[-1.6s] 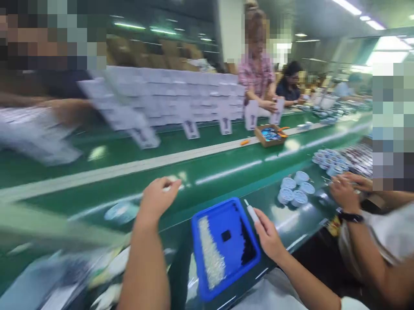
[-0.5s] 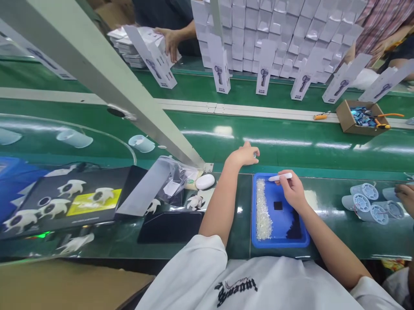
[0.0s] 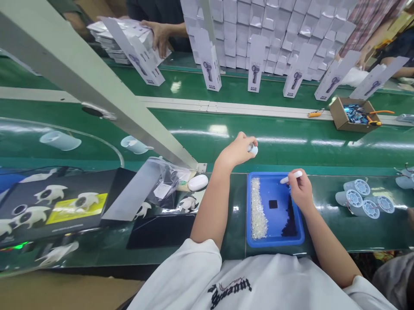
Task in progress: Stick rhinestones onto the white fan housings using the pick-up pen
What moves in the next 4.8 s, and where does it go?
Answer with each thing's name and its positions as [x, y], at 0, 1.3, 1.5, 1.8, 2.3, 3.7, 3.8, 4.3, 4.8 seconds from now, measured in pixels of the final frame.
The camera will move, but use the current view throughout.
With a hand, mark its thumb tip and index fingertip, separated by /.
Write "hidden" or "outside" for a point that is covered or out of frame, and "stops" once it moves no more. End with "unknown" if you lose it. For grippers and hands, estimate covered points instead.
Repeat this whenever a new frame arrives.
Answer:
white pick-up pen: [292, 177] [292, 182] [297, 179] [296, 178] [290, 192] hidden hidden hidden [297, 185]
white fan housing: [252, 150] [243, 119] [246, 124] [248, 128] [263, 132] [301, 176] [306, 186] [316, 183] [301, 169]
left hand: [252, 156]/[256, 149] [230, 112]/[236, 115] [236, 112]/[238, 118] [243, 117]/[242, 122] [263, 123]/[260, 127] [302, 157]/[291, 176] [315, 171]/[303, 190] [327, 187]/[316, 186] [316, 167]/[296, 162]
right hand: [287, 174]/[287, 180] [290, 177]/[288, 182] [294, 177]/[292, 181] [294, 176]/[293, 180] [286, 194]/[281, 193] [285, 193]/[275, 190] [283, 199]/[272, 196] [291, 197]/[284, 199] [295, 184]/[287, 192]

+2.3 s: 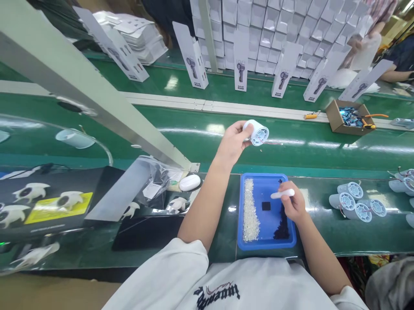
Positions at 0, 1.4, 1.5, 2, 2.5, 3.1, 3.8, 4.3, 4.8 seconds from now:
white pick-up pen: [283, 194] hidden hidden hidden [290, 187] [323, 190] [324, 183] [277, 187] [275, 187]
white fan housing: [256, 133] [294, 179] [299, 189] [310, 188] [296, 172] [304, 167] [328, 192] stops
white fan housing: hidden [198, 156] [198, 156] [198, 156] [198, 156] [198, 156] [198, 156] [206, 153] [233, 159]
left hand: [256, 123]/[254, 127] [293, 159]/[283, 178] [306, 174]/[293, 193] [318, 190]/[307, 189] [309, 169]/[289, 164] [310, 174]/[305, 162] [258, 143]/[257, 136] [213, 148]/[210, 141] [244, 157]/[245, 151]
right hand: [278, 196]/[273, 195] [277, 194]/[268, 192] [275, 201]/[265, 197] [283, 199]/[276, 201] [287, 186]/[280, 194] [318, 190]/[303, 188] [316, 183]/[308, 185] [274, 187]/[274, 186] [273, 186]/[272, 186]

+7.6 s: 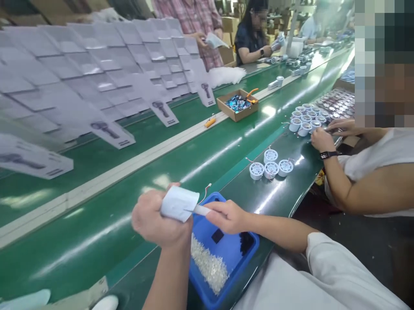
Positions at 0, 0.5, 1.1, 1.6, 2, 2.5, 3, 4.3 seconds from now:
white pick-up pen: [202, 210] [204, 201] [220, 189] [208, 198] [201, 210] [197, 216] [203, 212] [216, 190]
white fan housing: [177, 188] [188, 188] [238, 180] [242, 169] stops
white fan housing: outside outside outside outside [27, 280] [117, 227] [85, 243] outside
right hand: [200, 219]/[193, 214] [203, 209]/[195, 209] [221, 197]/[210, 199] [208, 205]/[205, 198] [195, 215]/[200, 212] [190, 219]/[197, 215] [197, 215]/[203, 214] [210, 190]/[217, 192]

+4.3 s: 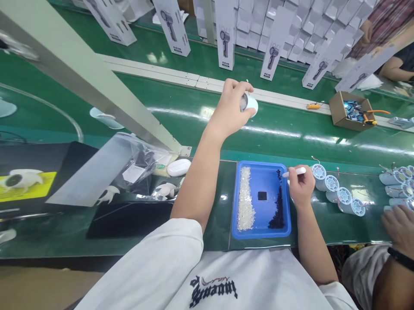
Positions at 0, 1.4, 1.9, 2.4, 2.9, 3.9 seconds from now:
white pick-up pen: [294, 172] [303, 171] [304, 173] [285, 172] [291, 173] [310, 186]
white fan housing: [248, 104] [292, 140] [298, 147] [303, 159] [301, 159] [296, 185]
left hand: [252, 112]/[253, 95] [290, 131]/[286, 135] [300, 138]/[288, 143] [295, 138]/[279, 150] [299, 149]/[283, 148] [289, 189]/[302, 177]
right hand: [291, 168]/[292, 174] [302, 176]/[302, 170] [302, 175]/[300, 168] [285, 177]/[276, 181] [293, 179]/[285, 188] [309, 194]/[303, 178]

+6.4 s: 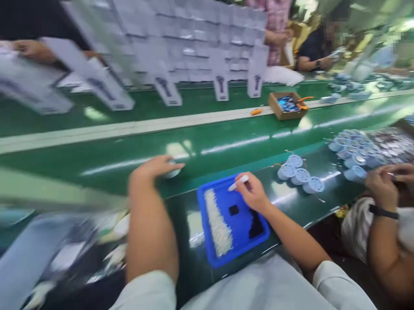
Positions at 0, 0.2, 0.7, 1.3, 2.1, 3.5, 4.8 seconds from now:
white pick-up pen: [239, 183] [236, 183] [227, 188] [244, 177] [246, 175] [254, 168] [250, 170]
white fan housing: [172, 170] [176, 168] [174, 166] [156, 138] [165, 128] [235, 154] hidden
right hand: [233, 182]/[234, 183] [232, 182]/[233, 182] [224, 189]/[225, 188] [238, 176]/[241, 179] [242, 171]/[244, 177] [253, 171]/[252, 166] [246, 179]/[242, 181]

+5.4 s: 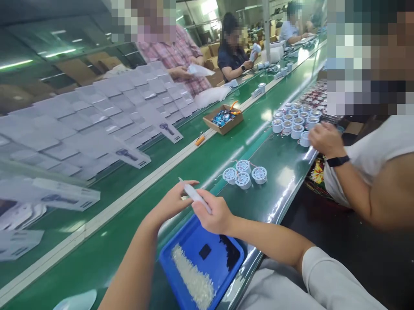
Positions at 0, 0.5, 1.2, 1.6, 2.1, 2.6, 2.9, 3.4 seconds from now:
white pick-up pen: [196, 196] [180, 212] [182, 213] [179, 219] [181, 226] [178, 237] [177, 241] [177, 240]
white fan housing: [76, 301] [76, 301] [76, 301] [69, 288] [98, 254] [133, 233] stops
left hand: [202, 197]/[200, 186] [135, 293]/[144, 284] [82, 294]/[92, 286] [104, 259]/[86, 264] [115, 249]/[116, 233] [142, 234]/[141, 218] [138, 238]/[137, 222] [139, 237]/[137, 222]
right hand: [194, 201]/[187, 197] [183, 225]/[183, 217] [180, 222]/[187, 211] [175, 227]/[189, 211] [174, 230]/[184, 221] [169, 240]/[182, 232] [169, 245]/[181, 239] [174, 243]/[179, 244]

